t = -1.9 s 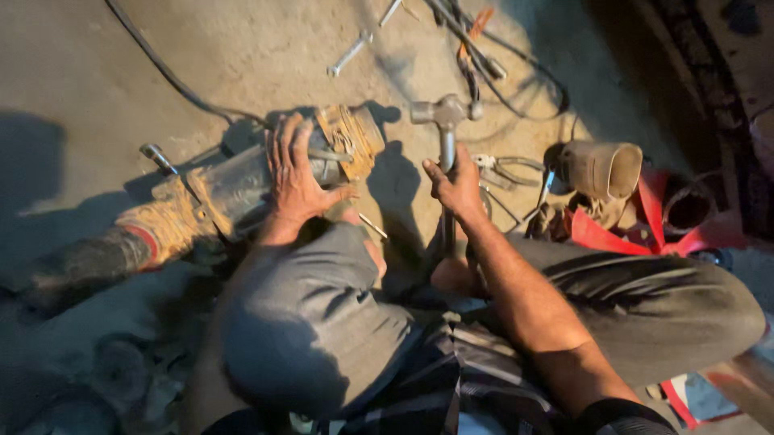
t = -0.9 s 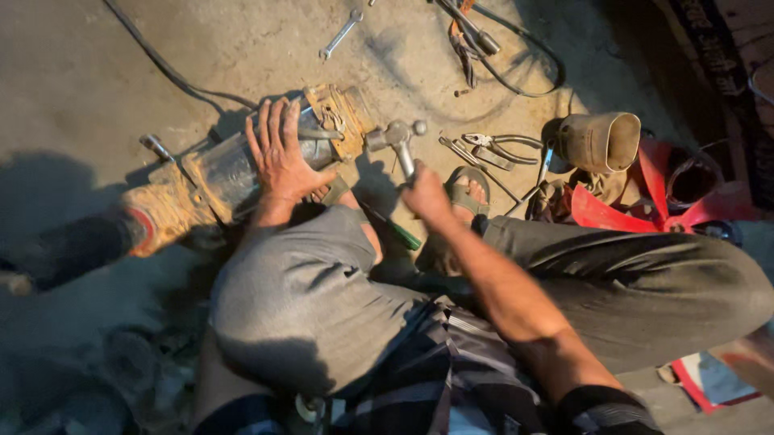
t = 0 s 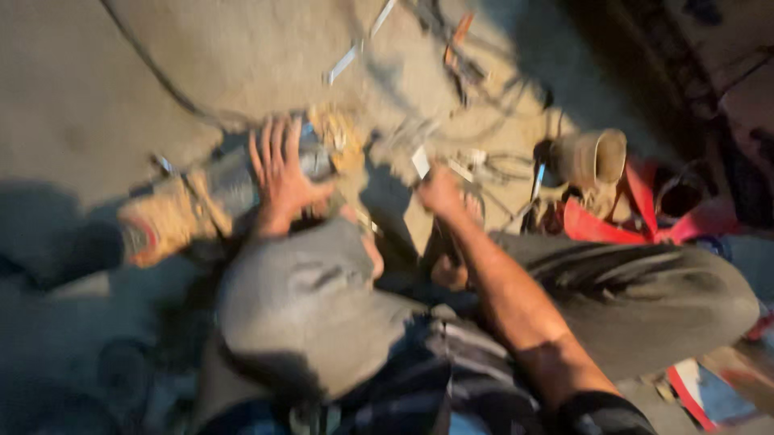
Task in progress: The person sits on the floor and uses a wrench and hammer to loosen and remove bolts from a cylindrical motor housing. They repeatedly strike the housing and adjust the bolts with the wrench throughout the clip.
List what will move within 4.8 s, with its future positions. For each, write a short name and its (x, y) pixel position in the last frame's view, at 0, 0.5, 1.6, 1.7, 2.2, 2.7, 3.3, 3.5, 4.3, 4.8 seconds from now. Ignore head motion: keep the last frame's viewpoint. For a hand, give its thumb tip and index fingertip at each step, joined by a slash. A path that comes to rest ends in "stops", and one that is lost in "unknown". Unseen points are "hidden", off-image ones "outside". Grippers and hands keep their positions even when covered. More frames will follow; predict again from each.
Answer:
ball-peen hammer: (423, 168) (458, 151) (407, 173) (418, 171) (408, 171) (443, 172) (439, 172) (423, 171) (401, 155) (393, 162)
rusty cylindrical pump motor: (232, 188) (231, 189) (231, 184) (229, 189) (220, 185) (218, 189) (223, 162) (223, 165) (220, 154) (219, 161)
left hand: (341, 178)/(293, 116) (337, 177)/(295, 114) (337, 177)/(293, 114) (334, 179)/(291, 115) (328, 179)/(279, 118) (309, 191)/(256, 126) (286, 184)/(250, 106) (288, 180)/(251, 103) (286, 170)/(251, 96) (281, 172)/(249, 98)
right hand: (422, 180)/(421, 171) (434, 165)/(444, 162) (408, 185)/(413, 178) (415, 182)/(418, 174) (411, 188)/(410, 174) (434, 184)/(438, 169) (426, 187)/(436, 171) (418, 183)/(423, 170) (393, 158)/(394, 158) (390, 158)/(387, 163)

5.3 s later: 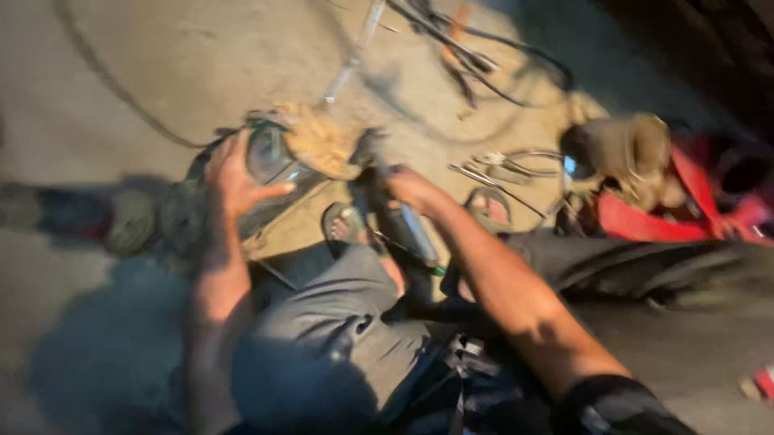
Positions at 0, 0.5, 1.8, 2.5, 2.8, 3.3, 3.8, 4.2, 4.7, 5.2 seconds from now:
ball-peen hammer: (389, 184) (435, 158) (401, 117) (404, 120) (383, 147) (378, 126) (388, 112) (381, 126) (385, 115) (394, 138)
rusty cylindrical pump motor: (230, 184) (229, 179) (184, 168) (202, 174) (206, 173) (198, 165) (201, 160) (200, 167) (197, 163) (199, 177)
left hand: (290, 176)/(246, 112) (276, 176)/(243, 115) (262, 126)/(204, 86) (308, 105)/(248, 65) (310, 100)/(253, 64) (310, 99)/(250, 59) (311, 94)/(252, 54) (309, 95)/(249, 57) (308, 102)/(248, 63) (303, 100)/(238, 62)
right hand: (390, 168)/(390, 172) (426, 171)/(435, 166) (394, 140)/(403, 128) (408, 142)/(409, 122) (396, 164)/(397, 146) (391, 158)/(392, 143) (402, 139)/(404, 121) (399, 134)/(404, 122) (403, 135)/(406, 122) (396, 152)/(395, 139)

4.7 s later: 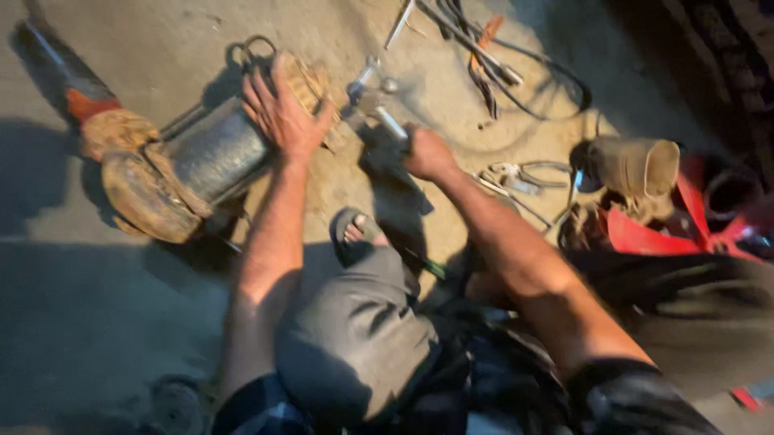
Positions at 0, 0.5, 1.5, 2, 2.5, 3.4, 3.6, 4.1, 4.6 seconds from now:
ball-peen hammer: (397, 129) (405, 152) (446, 124) (442, 133) (383, 151) (413, 139) (386, 150) (411, 142) (402, 148)
rusty cylindrical pump motor: (215, 155) (216, 168) (211, 162) (215, 160) (213, 159) (214, 158) (212, 166) (206, 161) (212, 180)
left hand: (330, 108)/(280, 65) (326, 106)/(271, 62) (328, 104)/(275, 63) (331, 102)/(280, 61) (326, 106)/(276, 65) (325, 107)/(269, 67) (324, 110)/(266, 68) (286, 152)/(243, 95) (309, 175)/(260, 135)
right hand: (413, 149)/(416, 138) (405, 165)/(406, 152) (421, 147)/(426, 133) (412, 150)/(415, 141) (392, 165)/(395, 164) (398, 155)/(398, 156) (392, 171)/(391, 161) (400, 163)/(412, 160) (390, 170)/(397, 161)

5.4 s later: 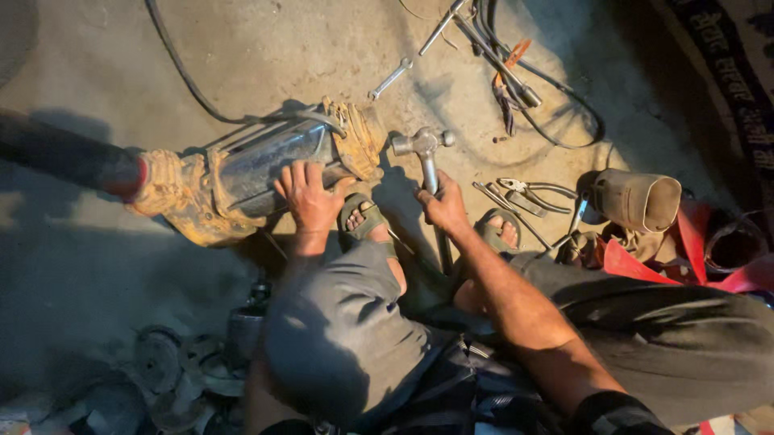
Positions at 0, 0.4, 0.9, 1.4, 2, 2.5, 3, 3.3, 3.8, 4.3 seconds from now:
ball-peen hammer: (431, 176) (433, 173) (428, 181) (470, 170) (424, 188) (428, 179) (448, 155) (427, 135) (446, 157) (404, 144)
left hand: (352, 177)/(322, 166) (356, 185)/(332, 180) (365, 191)/(331, 167) (350, 179)/(297, 120) (350, 178)/(301, 120) (346, 178)/(297, 120) (345, 181)/(293, 125) (346, 180)/(296, 125) (338, 178)/(282, 120) (343, 185)/(288, 130)
right hand: (418, 190)/(424, 186) (416, 185)/(425, 181) (416, 189)/(428, 180) (443, 180)/(451, 181) (426, 197)/(431, 182) (420, 194)/(427, 180) (431, 167)/(446, 155) (414, 148)/(426, 134) (434, 160)/(438, 157) (395, 150)/(406, 140)

